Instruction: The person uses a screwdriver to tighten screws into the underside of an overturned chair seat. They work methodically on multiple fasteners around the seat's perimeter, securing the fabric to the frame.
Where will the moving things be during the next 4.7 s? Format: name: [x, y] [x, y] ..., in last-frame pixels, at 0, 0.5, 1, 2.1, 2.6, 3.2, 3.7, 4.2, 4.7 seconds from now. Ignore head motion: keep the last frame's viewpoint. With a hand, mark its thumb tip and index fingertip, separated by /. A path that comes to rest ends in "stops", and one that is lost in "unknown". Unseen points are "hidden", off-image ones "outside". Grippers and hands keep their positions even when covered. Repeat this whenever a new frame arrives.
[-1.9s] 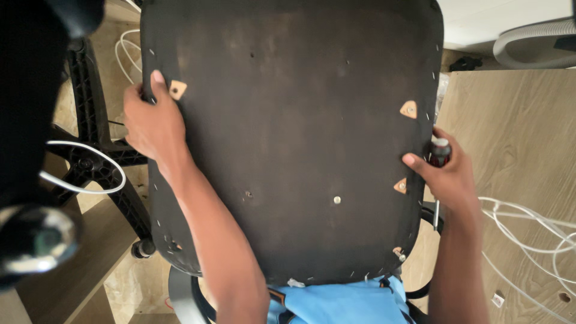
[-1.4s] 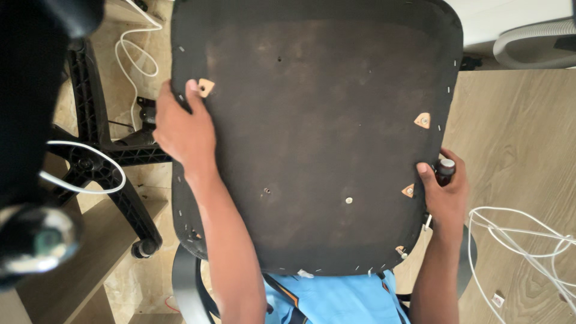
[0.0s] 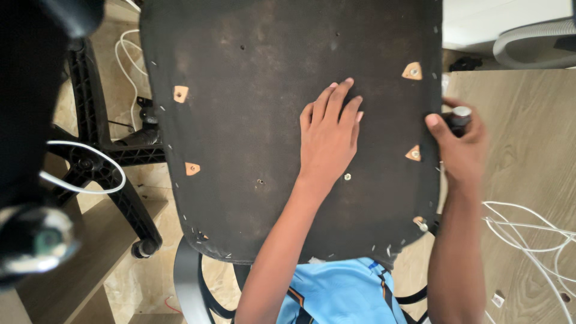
black fabric chair seat: [295, 119] [297, 119] [319, 116] [302, 117] [303, 115] [305, 113] [309, 113] [310, 114] [285, 120]
red and black screwdriver: [458, 123] [448, 136] [510, 186] [503, 104] [500, 93] [501, 90] [502, 83] [505, 86] [498, 102]
left hand: [358, 115]/[357, 99] [350, 110]/[356, 101] [402, 150]/[418, 140] [404, 93]/[408, 81] [413, 90]/[420, 76] [413, 89]/[421, 78] [420, 95]/[423, 83] [419, 99]/[426, 73] [407, 101]/[410, 79]
right hand: [429, 117]/[442, 104] [435, 135]/[454, 120] [546, 203]/[555, 183] [533, 115]/outside [517, 106]/[564, 99] [533, 99]/[565, 88] [540, 83]/[547, 75] [533, 83]/[535, 85] [543, 118]/[552, 109]

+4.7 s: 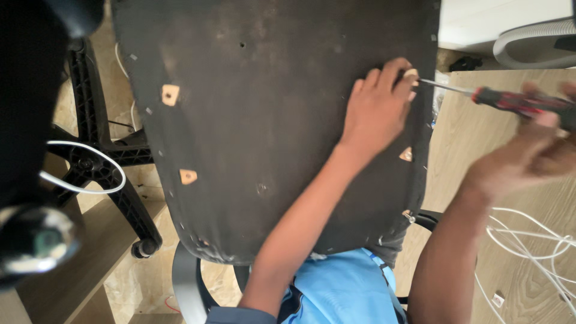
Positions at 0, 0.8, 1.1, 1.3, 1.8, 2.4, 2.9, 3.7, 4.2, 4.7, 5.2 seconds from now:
black fabric chair seat: [284, 115] [283, 132] [281, 138] [287, 136] [293, 143] [270, 135] [285, 129] [297, 125] [282, 126] [300, 124] [303, 125]
red and black screwdriver: [504, 100] [504, 107] [504, 93] [508, 102] [493, 143] [484, 117] [492, 98] [490, 102] [482, 100] [493, 113] [501, 122]
left hand: [410, 98]/[413, 75] [433, 179]/[436, 167] [457, 188]/[438, 171] [440, 188]/[430, 185] [428, 226]/[412, 221] [392, 129]/[406, 103] [408, 122]/[420, 108] [414, 124]/[426, 98] [405, 119]/[411, 99] [418, 126]/[429, 101] [418, 127]/[431, 100]
right hand: [549, 118]/[559, 109] [539, 105]/[552, 97] [532, 92]/[546, 85] [534, 97]/[567, 88] [515, 147]/outside [477, 122]/[566, 101] [495, 106]/[555, 87] [468, 112]/[542, 90] [497, 100]/[543, 86] [506, 111]/[552, 104] [500, 121]/[565, 126]

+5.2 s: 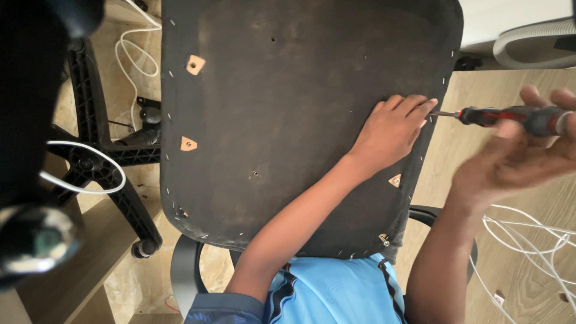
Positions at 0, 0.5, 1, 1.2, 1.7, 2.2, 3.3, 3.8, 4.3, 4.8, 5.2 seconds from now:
black fabric chair seat: [304, 119] [289, 121] [296, 120] [302, 119] [305, 118] [295, 119] stops
red and black screwdriver: [500, 118] [491, 111] [498, 116] [496, 119] [503, 116] [482, 115] [500, 105] [498, 100] [502, 98] [498, 97] [498, 101]
left hand: [418, 126]/[432, 99] [410, 117]/[419, 87] [418, 119]/[425, 101] [420, 123]/[429, 107] [419, 124]/[431, 107] [413, 123]/[423, 104] [414, 112]/[422, 96] [414, 110]/[422, 94] [416, 110]/[423, 94] [415, 110]/[424, 95] [408, 109]/[421, 95]
right hand: [499, 118]/[563, 122] [498, 115]/[555, 113] [526, 128]/[566, 115] [521, 126]/[565, 117] [514, 129]/[563, 121] [491, 124]/[542, 111] [506, 102]/[551, 96] [512, 108]/[562, 95] [505, 109]/[560, 90] [505, 102]/[563, 85] [509, 115]/[565, 97]

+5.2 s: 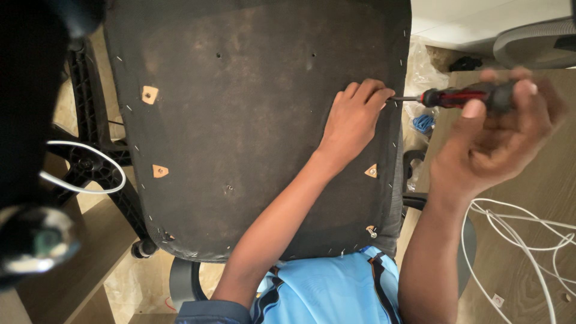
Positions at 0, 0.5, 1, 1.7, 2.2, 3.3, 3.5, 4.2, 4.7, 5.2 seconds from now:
black fabric chair seat: [265, 122] [267, 122] [267, 123] [268, 123] [269, 124] [274, 122] [275, 122] [273, 122] [273, 121] [278, 121]
red and black screwdriver: [457, 97] [454, 101] [453, 107] [454, 107] [452, 111] [455, 120] [456, 122] [454, 118] [458, 119] [463, 124]
left hand: [380, 106]/[391, 91] [377, 110]/[395, 91] [376, 114]/[395, 84] [372, 93]/[387, 79] [376, 94]/[389, 83] [382, 100]/[395, 87] [384, 99]/[396, 85] [386, 100]/[395, 74] [385, 98]/[395, 80] [389, 101]/[398, 86]
right hand: [469, 111]/[521, 91] [455, 110]/[506, 96] [452, 113]/[511, 99] [463, 117]/[511, 110] [457, 119]/[500, 109] [459, 127]/[518, 121] [461, 128]/[517, 129] [445, 131]/[507, 122] [461, 123]/[531, 114] [461, 134]/[517, 128]

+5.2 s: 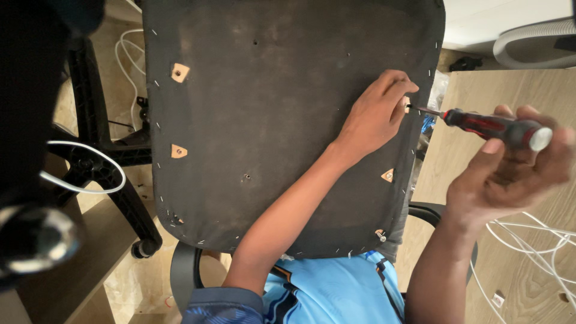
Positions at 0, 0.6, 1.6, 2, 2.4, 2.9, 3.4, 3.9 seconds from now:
red and black screwdriver: [481, 125] [481, 123] [475, 113] [477, 116] [475, 111] [483, 111] [477, 111] [477, 115]
left hand: [402, 102]/[412, 87] [402, 113]/[416, 97] [410, 108]/[414, 103] [416, 111]/[416, 101] [418, 113]/[416, 102] [417, 111]/[416, 102] [416, 111]/[419, 102] [412, 111]/[413, 103]
right hand: [479, 134]/[537, 130] [480, 133]/[551, 128] [475, 125]/[536, 108] [486, 123]/[539, 116] [471, 120]/[534, 112] [486, 125]/[548, 108] [482, 121]/[545, 112] [480, 121]/[533, 114]

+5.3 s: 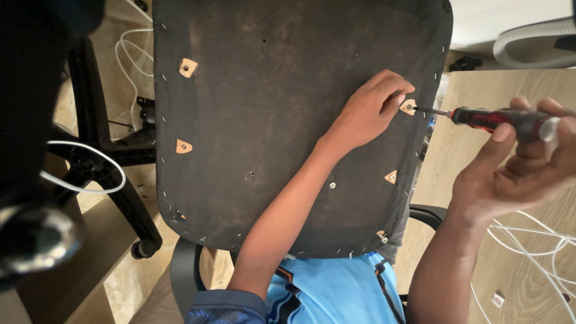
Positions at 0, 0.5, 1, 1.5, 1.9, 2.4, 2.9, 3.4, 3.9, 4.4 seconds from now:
red and black screwdriver: [486, 120] [488, 118] [481, 120] [486, 121] [482, 118] [478, 121] [481, 118] [474, 123] [478, 124] [474, 118]
left hand: [402, 96]/[410, 89] [402, 96]/[412, 89] [402, 95]/[410, 88] [402, 96]/[410, 89] [401, 96]/[410, 88] [402, 97]/[410, 89] [400, 97]/[409, 89] [401, 96]/[409, 90] [397, 100]/[406, 91] [389, 100]/[398, 91]
right hand: [498, 125]/[547, 128] [490, 129]/[550, 124] [492, 129]/[547, 124] [492, 130]/[551, 124] [482, 128]/[545, 119] [483, 130]/[550, 119] [490, 131]/[540, 119] [479, 135]/[533, 124] [485, 137]/[541, 124] [470, 136]/[529, 122]

